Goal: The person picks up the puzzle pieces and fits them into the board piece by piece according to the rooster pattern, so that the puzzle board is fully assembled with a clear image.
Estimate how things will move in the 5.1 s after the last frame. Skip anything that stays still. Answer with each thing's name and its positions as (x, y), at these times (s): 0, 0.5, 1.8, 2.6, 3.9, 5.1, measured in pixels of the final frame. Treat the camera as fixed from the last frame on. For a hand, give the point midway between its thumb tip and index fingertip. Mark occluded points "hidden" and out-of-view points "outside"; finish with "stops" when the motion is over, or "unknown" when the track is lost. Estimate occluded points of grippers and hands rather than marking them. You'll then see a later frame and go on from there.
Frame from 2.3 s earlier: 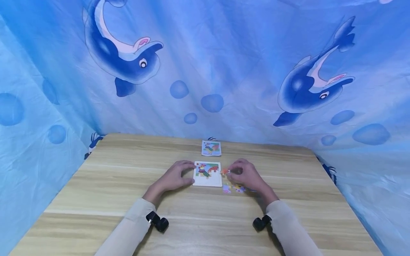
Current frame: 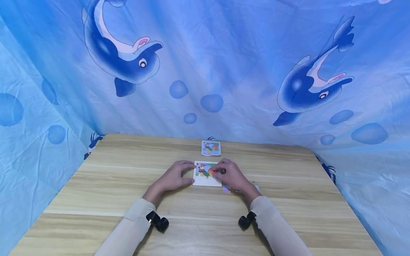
purple corner puzzle piece: (226, 190) (226, 190) (226, 189) (226, 188) (203, 179) (198, 179)
right hand: (208, 174) (208, 174) (226, 191) (226, 191) (203, 182) (197, 181)

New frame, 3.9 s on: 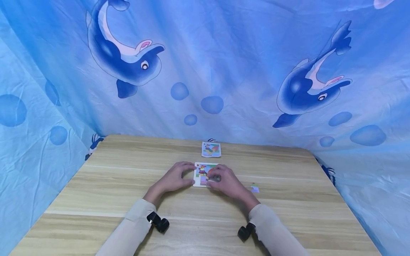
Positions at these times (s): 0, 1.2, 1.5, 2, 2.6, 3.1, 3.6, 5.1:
right hand: (203, 183) (198, 182) (197, 181) (195, 181) (205, 179) (236, 186) (242, 191) (240, 191)

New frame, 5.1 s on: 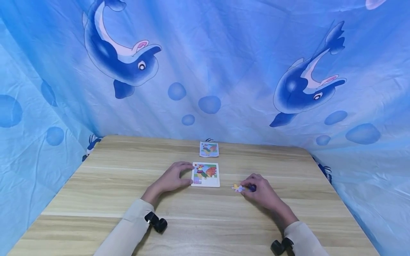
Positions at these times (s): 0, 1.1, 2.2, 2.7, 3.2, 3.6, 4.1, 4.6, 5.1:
yellow and purple puzzle piece: (238, 188) (214, 180) (206, 180) stops
right hand: (238, 190) (214, 183) (205, 182) (204, 182) (204, 182) (201, 182) (198, 182) (205, 179) (238, 184)

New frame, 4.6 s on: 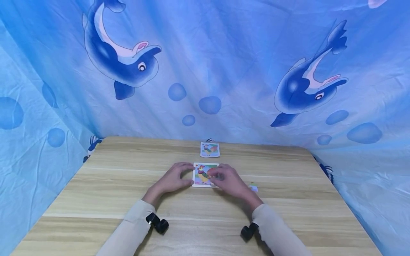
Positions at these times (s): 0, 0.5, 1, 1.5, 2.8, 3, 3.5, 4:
purple and green puzzle piece: (254, 188) (254, 188) (253, 188) (254, 188) (232, 182) (226, 181) (216, 181) (214, 181)
right hand: (206, 179) (239, 185) (251, 189) (252, 190) (230, 184) (225, 183) (214, 183) (212, 183)

